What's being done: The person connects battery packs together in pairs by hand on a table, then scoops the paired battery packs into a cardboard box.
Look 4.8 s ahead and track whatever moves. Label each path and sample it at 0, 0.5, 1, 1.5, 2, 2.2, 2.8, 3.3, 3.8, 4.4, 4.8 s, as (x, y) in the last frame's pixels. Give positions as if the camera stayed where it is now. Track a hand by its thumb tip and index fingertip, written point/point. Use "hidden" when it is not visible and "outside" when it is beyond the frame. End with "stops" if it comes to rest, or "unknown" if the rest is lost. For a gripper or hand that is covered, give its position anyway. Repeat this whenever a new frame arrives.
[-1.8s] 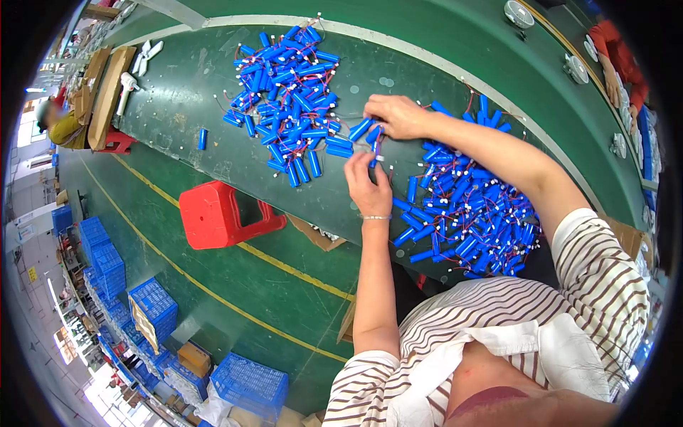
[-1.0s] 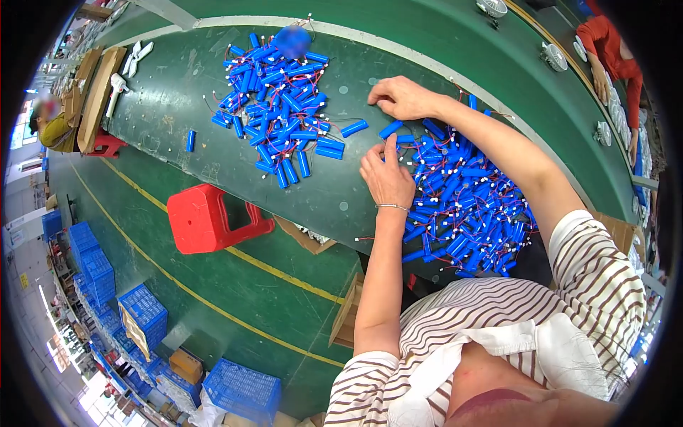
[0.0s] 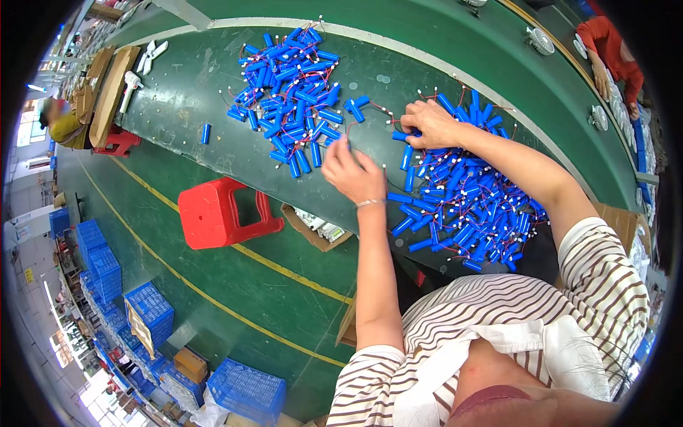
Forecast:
blue battery pack: hidden (331, 163) (294, 143) (294, 143) (294, 143) (294, 143) (294, 143) (294, 143) (331, 168) hidden hidden
blue battery pack: hidden (349, 115) (343, 115) (356, 116) (366, 116) (366, 116) (400, 119) (399, 116) hidden hidden hidden
left hand: (358, 153)/(344, 135) (378, 162)/(372, 150) (366, 154)/(352, 125) (372, 161)/(367, 132) (379, 168)/(381, 139) (386, 171)/(389, 142) (386, 171)/(391, 145) (391, 176)/(399, 155) (400, 195)/(400, 180) (350, 176)/(340, 169) (355, 181)/(350, 172)
right hand: (411, 140)/(412, 132) (412, 141)/(415, 132) (371, 134)/(363, 121) (403, 143)/(402, 131) (374, 120)/(368, 112) (374, 121)/(369, 112) (412, 121)/(411, 116) (399, 160)/(382, 147) (381, 159)/(377, 156) (328, 164)/(319, 151) (363, 161)/(349, 151)

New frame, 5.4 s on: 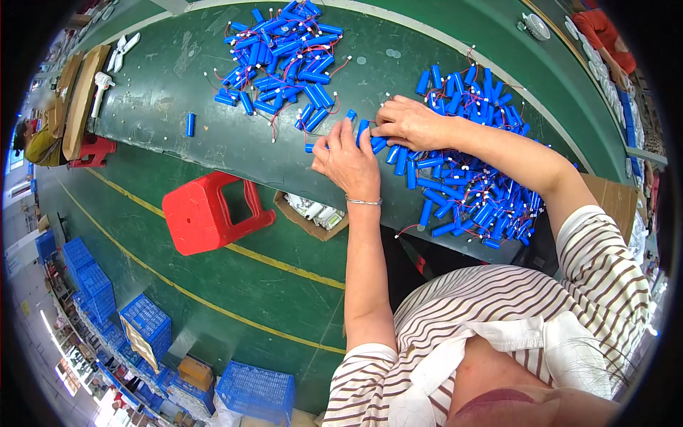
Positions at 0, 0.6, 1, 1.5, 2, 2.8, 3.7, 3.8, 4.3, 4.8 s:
blue battery pack: hidden hidden hidden hidden hidden hidden (396, 67) (398, 69) (397, 65) (424, 61)
blue battery pack: hidden hidden hidden hidden hidden (319, 116) (390, 109) stops
left hand: (365, 132)/(347, 120) (380, 136)/(369, 124) (321, 143)/(300, 135) (393, 156)/(377, 138) (325, 98)/(312, 92) (325, 110)/(313, 102) (386, 120)/(384, 105) (388, 121)/(386, 106) unknown
right hand: (392, 144)/(375, 133) (410, 148)/(394, 143) (339, 114)/(327, 108) (394, 130)/(387, 130) (370, 89)/(362, 89) (371, 99)/(370, 88) (392, 51)/(398, 54) (394, 52)/(400, 54) (390, 45)/(392, 45) (417, 63)/(423, 51)

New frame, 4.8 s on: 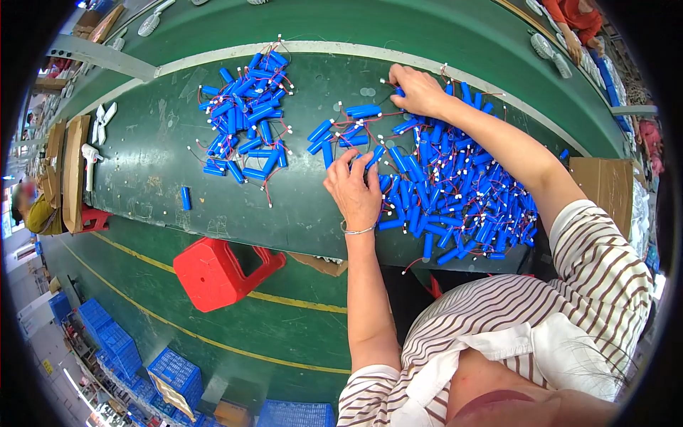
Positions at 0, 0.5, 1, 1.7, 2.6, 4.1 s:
left hand: (374, 167)/(370, 155) (373, 168)/(370, 156) (374, 170)/(371, 160) (311, 171)/(301, 164) (260, 174)/(253, 152) (318, 188)/(307, 170)
right hand: (392, 97)/(396, 82) (371, 106)/(358, 101) (366, 147)/(363, 131) (340, 131)/(331, 123) (314, 155)/(291, 154) (325, 114)/(320, 113)

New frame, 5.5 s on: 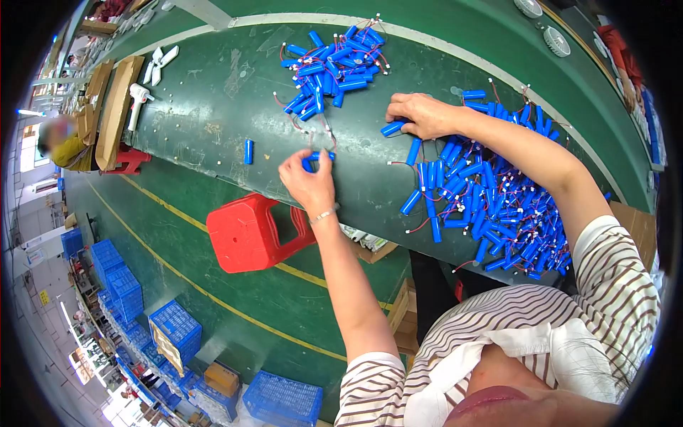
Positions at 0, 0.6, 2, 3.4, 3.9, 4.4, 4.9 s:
blue battery pack: (393, 128) (392, 125) (405, 111) (415, 92) (438, 122) hidden hidden
bunch of blue battery packs: (317, 160) (356, 168) (412, 142) stops
blue battery pack: hidden hidden hidden hidden (372, 74) (386, 104) (380, 105)
left hand: (324, 154)/(306, 152) (366, 168)/(348, 159) (395, 146)/(391, 137) (395, 81)/(387, 67) (375, 95)/(379, 81) (388, 110)/(383, 98) (374, 111)/(375, 95)
right hand: (403, 130)/(395, 120) (402, 128)/(395, 118) (415, 116)/(410, 106) (423, 99)/(420, 92) (449, 123)/(439, 116) (413, 89)/(402, 79) (427, 101)/(415, 94)

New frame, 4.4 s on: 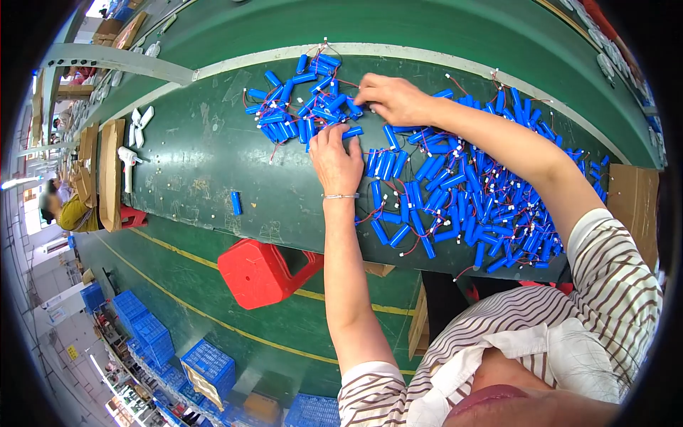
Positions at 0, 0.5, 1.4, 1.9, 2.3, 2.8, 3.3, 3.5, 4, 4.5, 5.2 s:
blue battery pack: hidden hidden hidden hidden hidden (305, 137) (323, 136) (329, 138) (340, 138) hidden hidden
left hand: (354, 138)/(346, 127) (340, 142)/(338, 126) unknown
right hand: (374, 110)/(361, 103) (391, 118)/(378, 114) (397, 128)/(395, 115) (350, 132)/(362, 116) (388, 142)/(387, 129) (373, 119)/(360, 116) (369, 106)/(347, 102) (367, 107)/(343, 100) (366, 108)/(345, 102) (373, 114)/(360, 118) (354, 112)/(344, 105)

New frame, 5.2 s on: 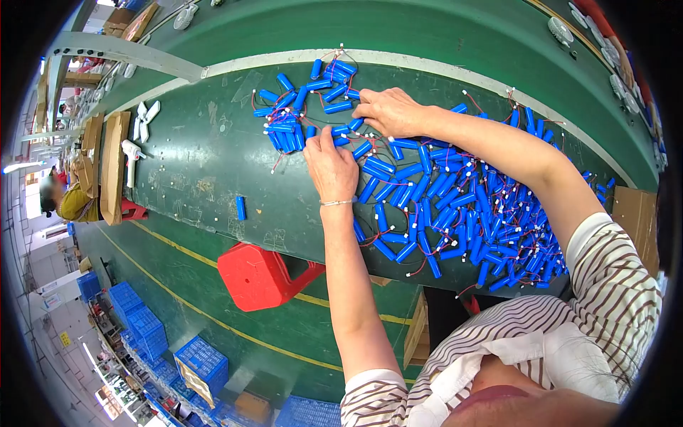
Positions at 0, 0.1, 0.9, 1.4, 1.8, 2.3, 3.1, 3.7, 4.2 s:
blue battery pack: hidden hidden hidden (284, 142) (284, 142) (307, 143) hidden hidden hidden
blue battery pack: (337, 107) (337, 107) (337, 107) (337, 107) (337, 107) (337, 107) (362, 102) (369, 111) hidden
left hand: (337, 148)/(327, 126) (339, 150)/(329, 129) (311, 143)/(297, 131) (342, 169)/(330, 158) (341, 171)/(331, 172) (309, 153)/(305, 134) (341, 122)/(331, 104) (350, 137)/(341, 132) (337, 125)/(334, 118)
right hand: (368, 124)/(358, 115) (368, 124)/(360, 116) (371, 125)/(362, 120) (370, 126)/(362, 121) (370, 126)/(362, 120) (370, 126)/(362, 120) (378, 123)/(369, 119) (383, 126)/(370, 124) (386, 129)/(374, 125)

